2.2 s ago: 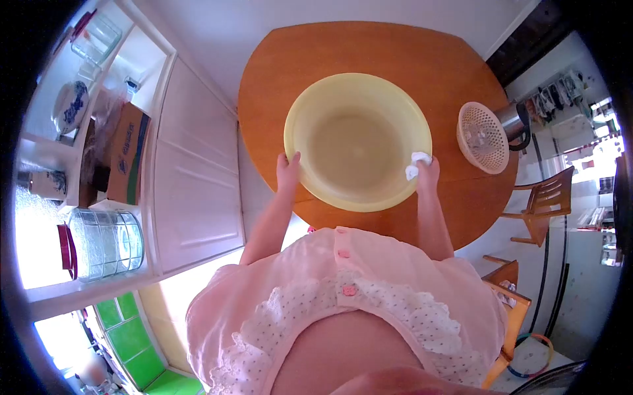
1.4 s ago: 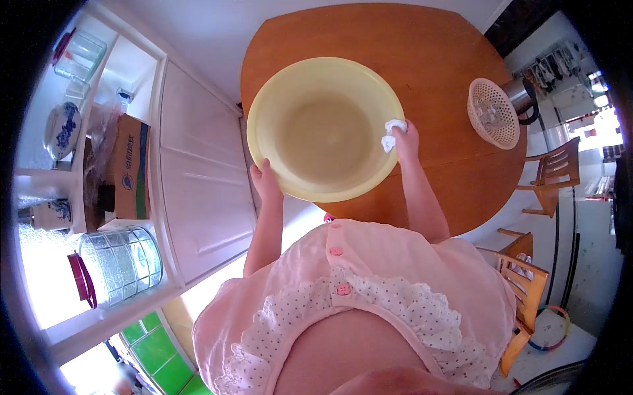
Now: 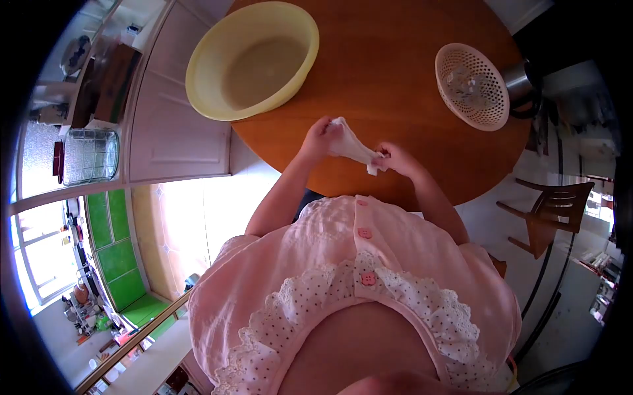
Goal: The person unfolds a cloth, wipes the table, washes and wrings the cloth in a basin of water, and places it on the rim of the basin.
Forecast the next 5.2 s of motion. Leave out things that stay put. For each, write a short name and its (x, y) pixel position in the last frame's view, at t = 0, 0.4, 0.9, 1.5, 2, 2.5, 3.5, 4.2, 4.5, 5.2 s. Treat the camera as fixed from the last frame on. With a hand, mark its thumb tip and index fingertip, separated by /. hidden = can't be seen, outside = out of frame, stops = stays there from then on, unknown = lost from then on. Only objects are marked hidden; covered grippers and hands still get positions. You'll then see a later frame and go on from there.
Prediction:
small white cloth: (354, 147) (374, 123) (369, 136) (366, 84) (360, 36) (362, 51) (355, 164) (333, 143) (254, 66) (277, 89)
left hand: (339, 127)/(341, 124) (340, 126)/(345, 120) (369, 159)/(371, 140) (370, 100)/(367, 85) (364, 42)/(359, 34) (366, 63)/(362, 51) (340, 182)/(349, 176) (310, 151)/(312, 143) (230, 77)/(234, 76) (262, 100)/(267, 96)
right hand: (374, 161)/(374, 156) (397, 137)/(396, 132) (373, 154)/(375, 135) (370, 96)/(371, 78) (365, 43)/(365, 31) (367, 63)/(368, 48) (363, 193)/(358, 176) (355, 137)/(352, 130) (272, 63)/(270, 59) (284, 98)/(284, 90)

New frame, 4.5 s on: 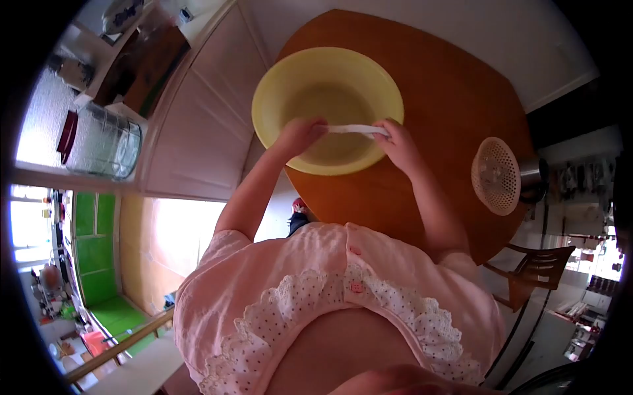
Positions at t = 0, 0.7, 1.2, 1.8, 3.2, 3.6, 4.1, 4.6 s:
small white cloth: (354, 129) (332, 141) (331, 138) (329, 150) (338, 120) (346, 107) (339, 106) (332, 104)
left hand: (324, 130)/(324, 128) (316, 148)/(320, 145) (316, 139)/(320, 136) (314, 148)/(318, 146) (320, 112)/(324, 108) (342, 120)/(345, 114) (327, 128)/(332, 119) (327, 119)/(329, 106)
right hand: (377, 136)/(374, 131) (339, 154)/(337, 144) (339, 139)/(341, 136) (340, 154)/(340, 149) (350, 97)/(353, 100) (339, 91)/(343, 93) (324, 122)/(327, 117) (334, 123)/(337, 108)

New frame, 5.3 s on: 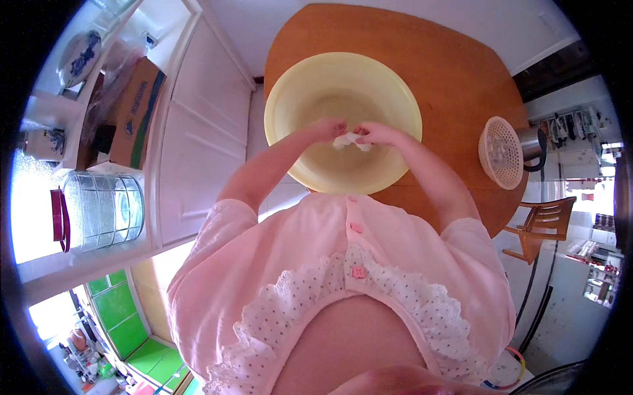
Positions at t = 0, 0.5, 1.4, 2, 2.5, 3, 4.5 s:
small white cloth: (350, 139) (357, 145) (349, 146) (344, 124) (342, 141) (352, 127) (340, 156)
left hand: (345, 134)/(341, 131) (338, 141)/(337, 137) (335, 138)/(330, 130) (326, 145)/(330, 139) (312, 141)/(313, 135) (319, 103)/(318, 101) (333, 141)/(331, 139)
right hand: (356, 141)/(356, 137) (372, 137)/(368, 136) (370, 159)/(371, 151) (362, 141)/(362, 137) (372, 134)/(371, 132) (389, 124)/(389, 123) (356, 144)/(354, 139)

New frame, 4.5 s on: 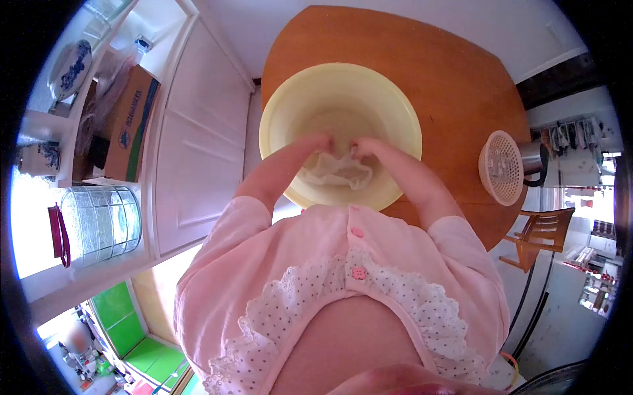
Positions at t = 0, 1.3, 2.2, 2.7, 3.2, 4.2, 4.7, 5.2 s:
small white cloth: (337, 169) (346, 163) (340, 143) (345, 113) (351, 116) (357, 119) (361, 138) (368, 138)
left hand: (331, 153)/(328, 150) (331, 140)/(329, 139) (315, 123)/(315, 128) (297, 98)/(301, 100) (304, 105)/(307, 105) (360, 132)/(359, 123) (343, 136)/(348, 122) (349, 141)/(344, 139)
right hand: (354, 159)/(352, 152) (359, 131)/(369, 119) (360, 123)/(358, 127) (393, 104)/(393, 108) (402, 113)/(404, 115) (360, 121)/(357, 118) (369, 125)/(365, 123) (387, 124)/(385, 125)

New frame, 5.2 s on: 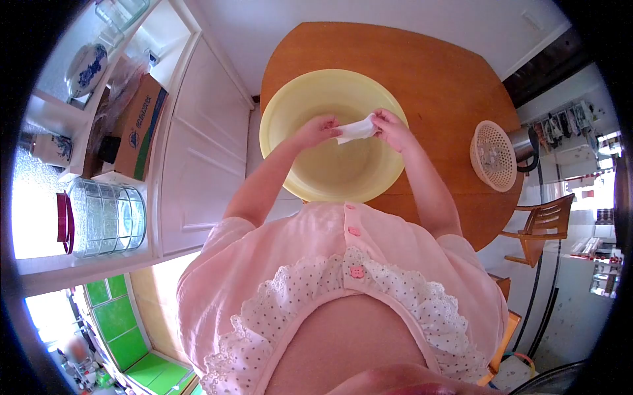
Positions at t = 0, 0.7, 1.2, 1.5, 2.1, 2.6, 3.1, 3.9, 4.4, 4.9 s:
small white cloth: (357, 129) (351, 122) (352, 125) (353, 127) (354, 132) (350, 147) (348, 141) (356, 136) (353, 137) (354, 142)
left hand: (340, 133)/(336, 132) (351, 139)/(346, 122) (346, 162)/(342, 162) (347, 165)/(345, 164) (351, 134)/(347, 125) (341, 141)/(342, 138) (345, 136)/(345, 132) (347, 140)/(347, 131) (338, 133)/(340, 128) (343, 133)/(349, 128)
right hand: (373, 115)/(372, 117) (359, 104)/(358, 104) (350, 123)/(346, 134) (346, 127)/(344, 138) (367, 120)/(359, 118) (367, 139)/(361, 137) (377, 129)/(374, 128) (355, 144)/(376, 124) (373, 135)/(369, 132) (370, 135)/(371, 129)

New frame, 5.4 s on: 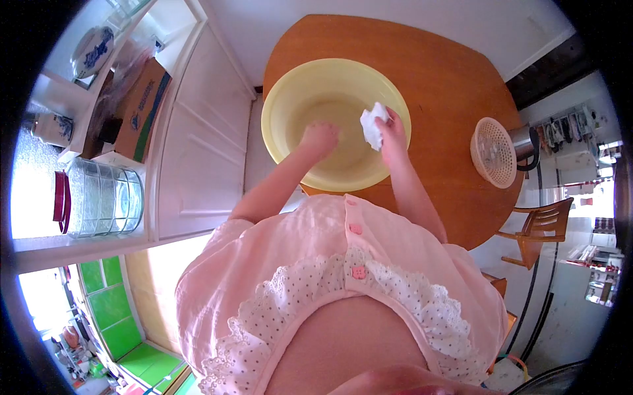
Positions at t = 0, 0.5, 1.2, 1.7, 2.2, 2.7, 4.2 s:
small white cloth: (374, 125) (335, 132) (352, 120) (357, 133) hidden hidden (323, 101)
left hand: (335, 137)/(334, 131) (349, 155)/(355, 149) (346, 113)/(343, 113) (350, 132)/(350, 131) (360, 143)/(365, 141) (351, 126)/(352, 126) (324, 104)/(333, 101)
right hand: (374, 117)/(376, 106) (340, 133)/(336, 129) (356, 113)/(350, 109) (338, 155)/(337, 149) (338, 158)/(335, 150) (342, 151)/(338, 141) (342, 144)/(335, 117)

